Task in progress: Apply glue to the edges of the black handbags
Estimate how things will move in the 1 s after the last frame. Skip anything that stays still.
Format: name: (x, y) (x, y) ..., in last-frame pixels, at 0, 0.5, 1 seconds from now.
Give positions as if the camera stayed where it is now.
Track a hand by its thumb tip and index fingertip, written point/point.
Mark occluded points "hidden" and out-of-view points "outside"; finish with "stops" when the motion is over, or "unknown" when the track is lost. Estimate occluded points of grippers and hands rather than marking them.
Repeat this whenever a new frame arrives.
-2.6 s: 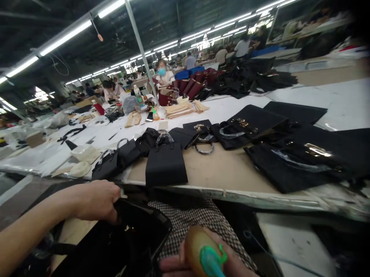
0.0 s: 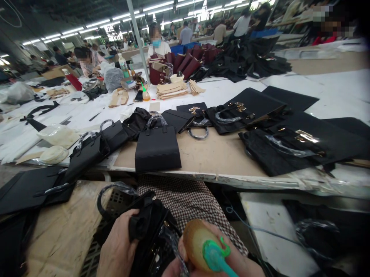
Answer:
glue bottle with green nozzle: (203, 246) (196, 201) (177, 192)
black handbag with gold clasp: (145, 239) (157, 236) (156, 236)
left hand: (133, 229)/(136, 218) (146, 226)/(141, 209) (137, 226)/(151, 220)
right hand: (205, 215)/(190, 255) (200, 183)/(179, 201) (181, 177)/(166, 192)

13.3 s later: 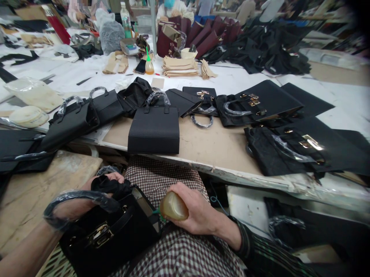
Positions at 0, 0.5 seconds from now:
glue bottle with green nozzle: (173, 207) (179, 195)
black handbag with gold clasp: (110, 233) (100, 231)
left hand: (118, 187)/(122, 185) (98, 197)/(99, 203)
right hand: (169, 218)/(168, 197) (174, 200)/(176, 182)

